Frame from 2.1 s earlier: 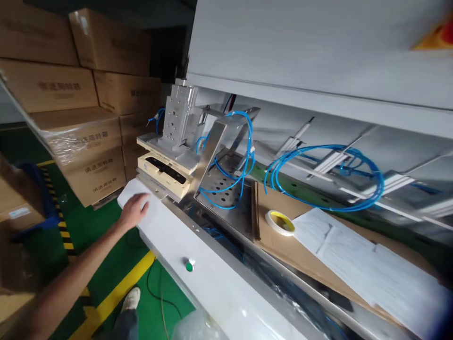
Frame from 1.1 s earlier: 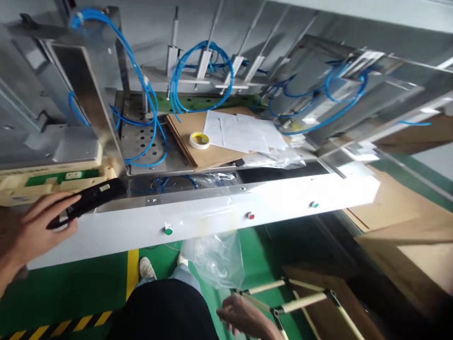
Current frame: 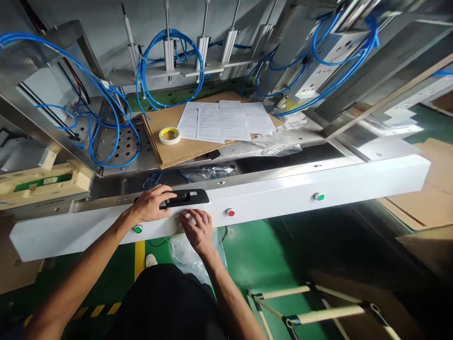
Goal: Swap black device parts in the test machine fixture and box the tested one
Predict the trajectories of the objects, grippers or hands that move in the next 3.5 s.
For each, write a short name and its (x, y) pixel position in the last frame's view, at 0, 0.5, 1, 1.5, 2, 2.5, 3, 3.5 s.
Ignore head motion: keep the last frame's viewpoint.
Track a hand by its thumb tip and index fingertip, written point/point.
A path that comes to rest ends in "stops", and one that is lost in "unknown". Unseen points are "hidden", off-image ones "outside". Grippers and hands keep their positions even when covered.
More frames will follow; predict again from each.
black plastic switch panel: (177, 198) (177, 198) (171, 199) (165, 198) (168, 198) (174, 200) (169, 195) (167, 200)
left hand: (167, 204)/(177, 196) (169, 204)/(177, 195) (147, 213)/(152, 209) (140, 198)/(140, 201) (167, 206)/(167, 189) (165, 207)/(166, 195) (165, 207)/(163, 191) (166, 209)/(162, 198)
right hand: (183, 219)/(179, 214) (184, 217)/(180, 213) (181, 205)/(178, 202) (178, 200)/(179, 199) (177, 194)/(177, 192) (175, 210)/(169, 201) (170, 196)/(170, 192) (167, 199)/(170, 197)

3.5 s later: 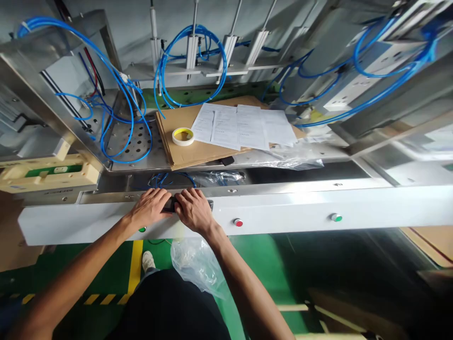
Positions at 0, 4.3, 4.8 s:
black plastic switch panel: (174, 203) hidden outside

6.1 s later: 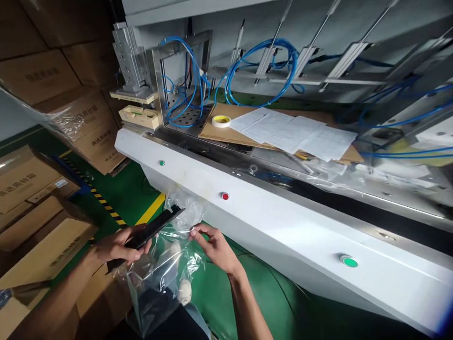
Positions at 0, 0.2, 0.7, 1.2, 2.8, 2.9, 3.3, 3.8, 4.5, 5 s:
black plastic switch panel: (147, 234) (169, 199) (189, 139) (189, 141) (143, 143) (136, 139) (146, 111) stops
empty clear plastic bag: (156, 274) (157, 238) (205, 162) stops
left hand: (140, 255)/(155, 241) (152, 213)/(165, 196) (175, 144)/(185, 138) (178, 148)/(185, 141) (143, 142)/(149, 149) (138, 131)/(144, 144) (128, 115)/(130, 117) (141, 111)/(142, 106) (140, 115)/(141, 108) (144, 140)/(146, 135)
right hand: (188, 227)/(187, 236) (199, 197)/(197, 197) (207, 152)/(208, 164) (221, 162)/(228, 171) (152, 144)/(151, 137) (144, 140)/(145, 130) (151, 115)/(156, 109) (152, 106)/(159, 109) (152, 117)/(158, 111) (158, 151)/(158, 146)

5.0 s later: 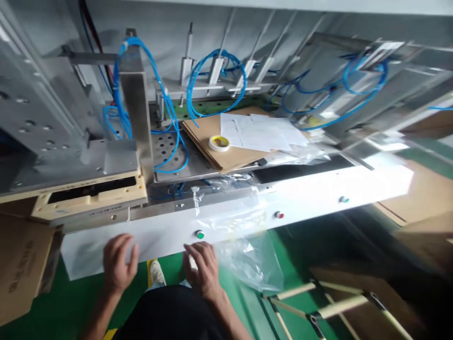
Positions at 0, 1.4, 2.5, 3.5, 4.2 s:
empty clear plastic bag: (223, 206) (223, 206) (231, 202) (230, 203) (222, 191)
left hand: (133, 243)/(133, 234) (209, 241)/(201, 230) (203, 190)/(197, 185) (217, 227)/(212, 217) (210, 226)/(203, 205)
right hand: (186, 249)/(182, 242) (324, 210)/(323, 204) (230, 217)/(229, 197) (225, 216)/(222, 191) (252, 210)/(245, 185)

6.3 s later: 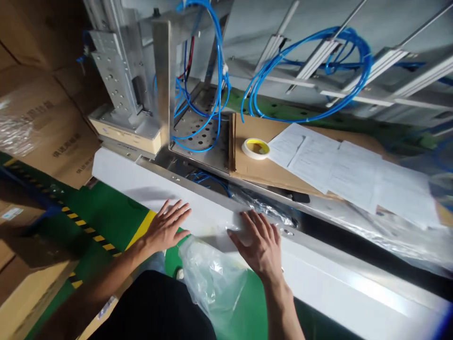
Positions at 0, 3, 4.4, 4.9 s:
right hand: (232, 230)/(242, 211) outside outside outside

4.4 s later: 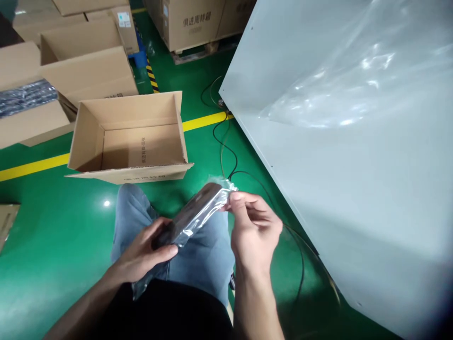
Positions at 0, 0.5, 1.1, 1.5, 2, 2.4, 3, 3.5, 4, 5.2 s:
black panel in clear plastic sleeve: (185, 230) (179, 212) (131, 183) (146, 229) (183, 245) (182, 212) (180, 199) (184, 205) (200, 202) (223, 215)
left hand: (178, 243)/(177, 229) (173, 213)/(179, 219) (147, 199)/(154, 200) (174, 236)/(174, 213) unknown
right hand: (233, 190)/(229, 193) (187, 231)/(191, 225) (172, 245)/(170, 245) (198, 229)/(188, 227) (217, 236)/(199, 216) (182, 245)/(188, 213) (184, 235)/(186, 220) (192, 221)/(189, 226) (192, 219)/(191, 202) (235, 212)/(220, 197)

